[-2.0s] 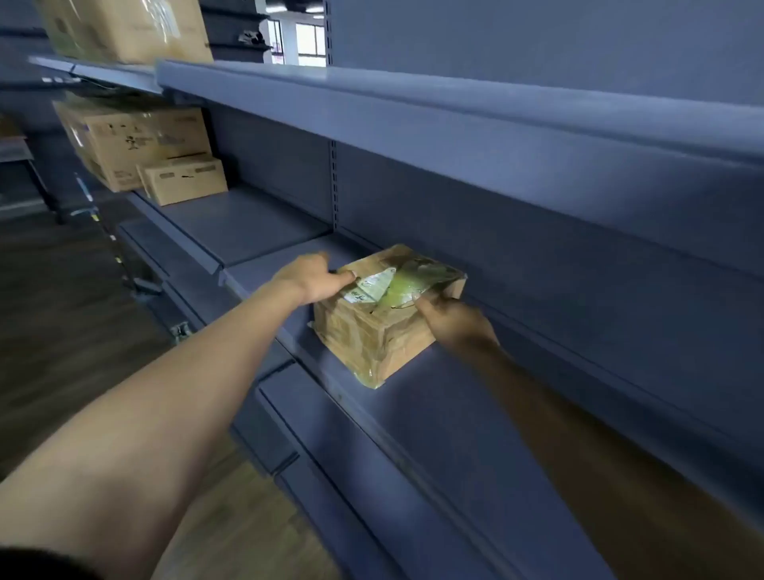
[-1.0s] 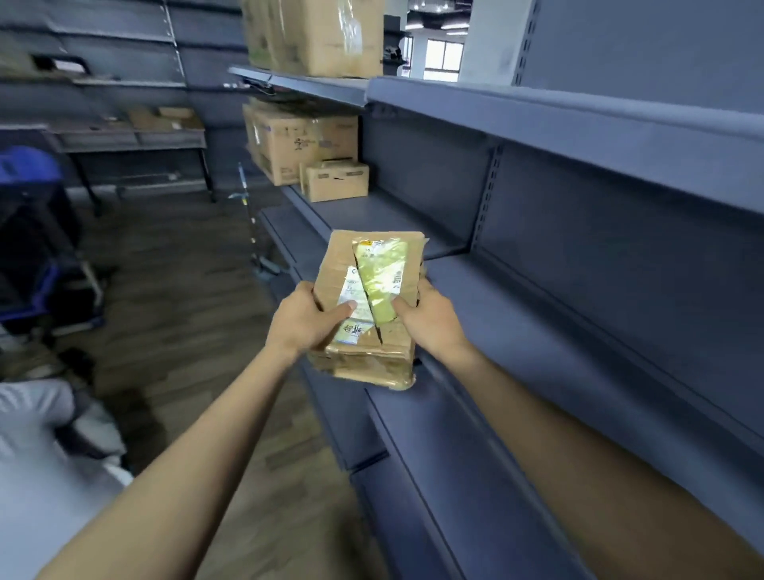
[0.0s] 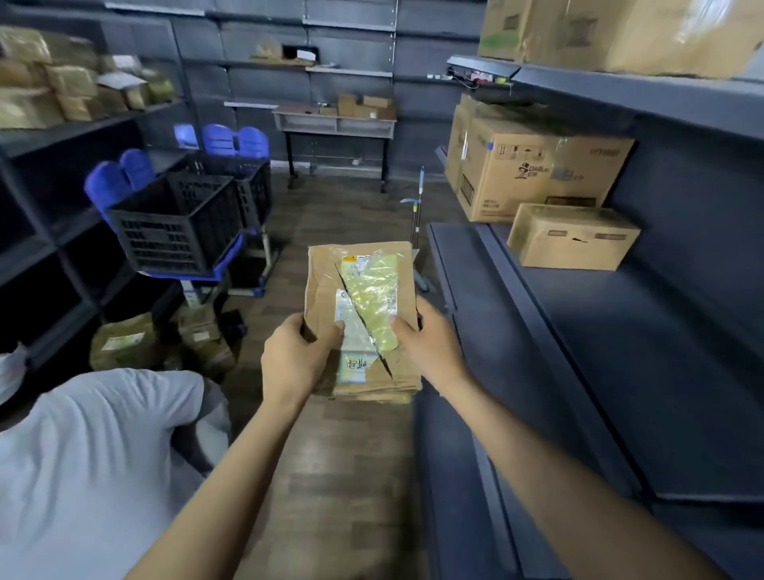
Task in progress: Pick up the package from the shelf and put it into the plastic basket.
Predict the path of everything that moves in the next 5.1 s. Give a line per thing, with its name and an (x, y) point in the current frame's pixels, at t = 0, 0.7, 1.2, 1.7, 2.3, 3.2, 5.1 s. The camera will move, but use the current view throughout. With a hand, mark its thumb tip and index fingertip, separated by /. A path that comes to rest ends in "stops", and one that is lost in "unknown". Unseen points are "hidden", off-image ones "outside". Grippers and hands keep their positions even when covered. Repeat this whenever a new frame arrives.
cardboard package with green tape and a diagonal slit: (362, 321) (325, 204) (314, 162) (275, 137) (241, 134) (199, 124) (200, 206)
left hand: (338, 317)/(316, 343) (311, 193)/(297, 203) (306, 151)/(299, 160) (269, 126)/(267, 132) (236, 121)/(239, 128) (206, 116)/(198, 118) (207, 198)/(201, 204)
right hand: (394, 315)/(390, 305) (340, 193)/(339, 187) (327, 151)/(324, 147) (286, 127)/(282, 124) (248, 122)/(244, 122) (213, 113)/(209, 117) (208, 193)/(206, 198)

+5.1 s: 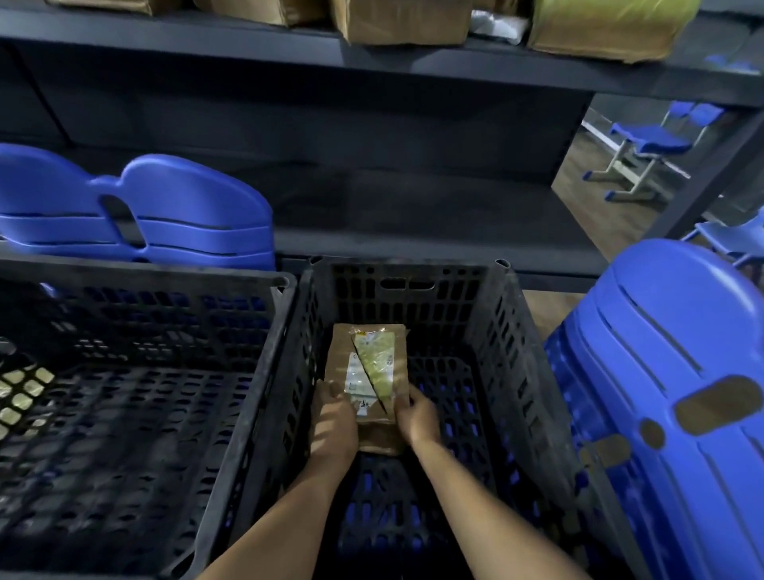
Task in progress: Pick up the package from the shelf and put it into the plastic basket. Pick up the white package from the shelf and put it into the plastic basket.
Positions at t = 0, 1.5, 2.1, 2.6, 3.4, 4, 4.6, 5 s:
left hand: (340, 403)/(332, 393) (373, 258)/(346, 195) outside outside outside outside outside (4, 41)/(61, 73)
right hand: (400, 386)/(395, 387) (403, 260)/(415, 206) outside outside outside unknown

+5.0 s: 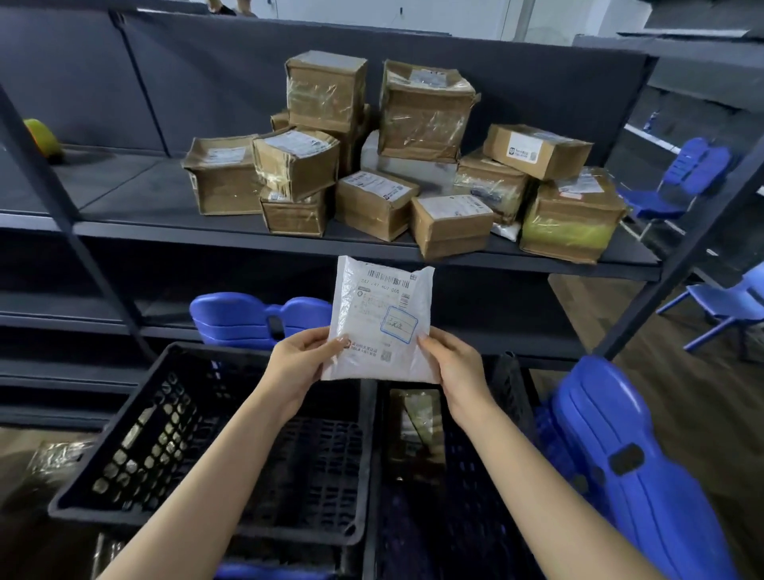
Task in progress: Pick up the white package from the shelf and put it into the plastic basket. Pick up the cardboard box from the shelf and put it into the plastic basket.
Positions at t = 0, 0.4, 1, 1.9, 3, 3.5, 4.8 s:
white plastic mailer: (381, 321) (287, 346) (296, 407) (316, 439) (303, 429) (220, 409) (220, 409)
left hand: (346, 340)/(347, 336) (276, 362)/(276, 357) (284, 424)/(284, 421) (310, 458)/(302, 464) (309, 459)/(310, 419) (274, 351)/(273, 311) (322, 90)/(307, 48)
right hand: (418, 337)/(415, 329) (337, 363)/(340, 355) (332, 425)/(330, 423) (346, 457)/(357, 435) (325, 455)/(335, 420) (299, 364)/(319, 328) (332, 94)/(347, 61)

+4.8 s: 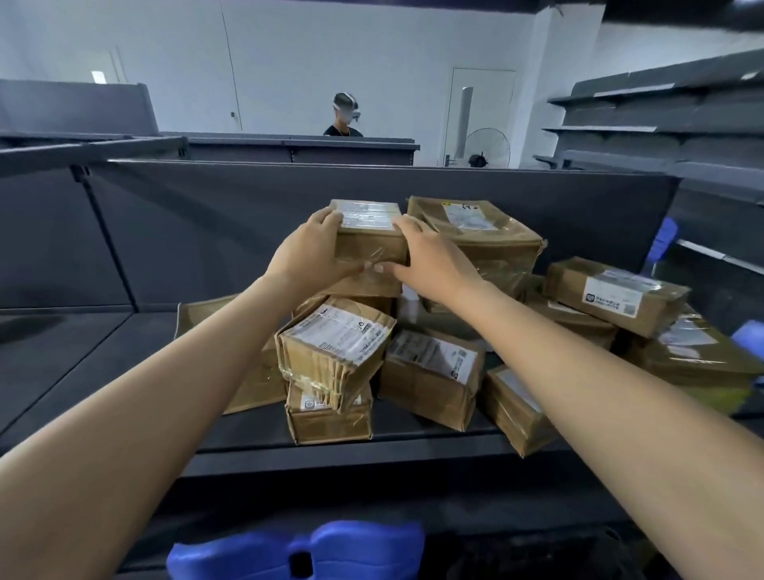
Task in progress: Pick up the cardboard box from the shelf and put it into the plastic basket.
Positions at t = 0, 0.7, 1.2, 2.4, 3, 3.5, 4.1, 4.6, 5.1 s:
oblong cardboard box with white label: (366, 243) (375, 246) (232, 451) outside outside outside outside outside outside
left hand: (369, 260)/(342, 209) (338, 229)/(317, 248) (264, 417)/(283, 413) outside outside outside outside outside outside
right hand: (381, 263)/(395, 221) (398, 286)/(409, 226) (314, 520)/(365, 368) outside outside outside outside outside outside

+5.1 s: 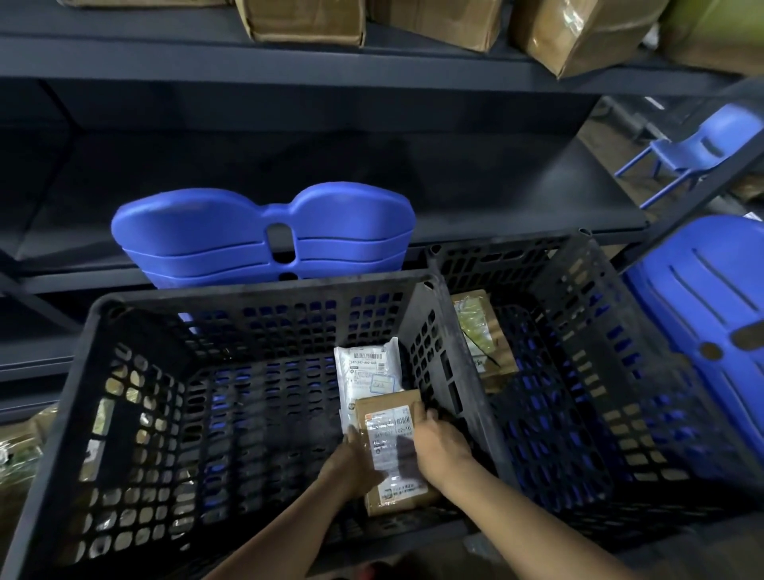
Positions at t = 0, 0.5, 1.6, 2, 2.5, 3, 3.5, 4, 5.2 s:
oblong cardboard box with white label: (394, 451) (396, 452) (396, 425) stops
left hand: (383, 466)/(357, 422) (363, 459)/(372, 406) (301, 219)/(260, 110) outside outside outside outside outside outside
right hand: (433, 441)/(423, 392) (429, 437)/(409, 402) (388, 264)/(407, 171) (373, 43)/outside outside outside outside outside outside

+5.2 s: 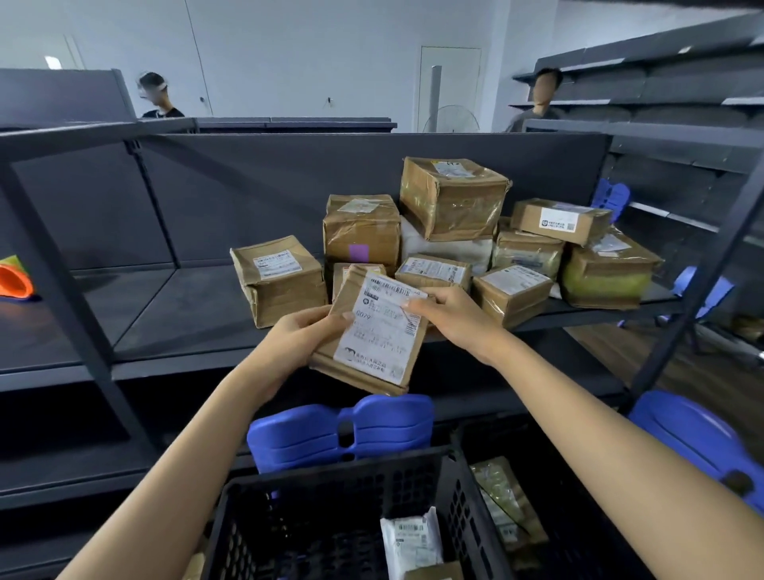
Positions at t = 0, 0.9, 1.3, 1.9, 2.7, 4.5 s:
small worn cardboard box with white label: (374, 331) (376, 329) (426, 338) (579, 395) (578, 470) (540, 476)
left hand: (349, 313)/(358, 317) (360, 350)/(345, 332) (411, 357)/(404, 335) (573, 420)/(545, 393) (590, 509)/(565, 484) (548, 496)/(528, 472)
right hand: (394, 300)/(392, 308) (398, 350)/(404, 319) (448, 357)/(449, 332) (603, 406)/(591, 390) (597, 479)/(593, 467) (552, 482)/(555, 469)

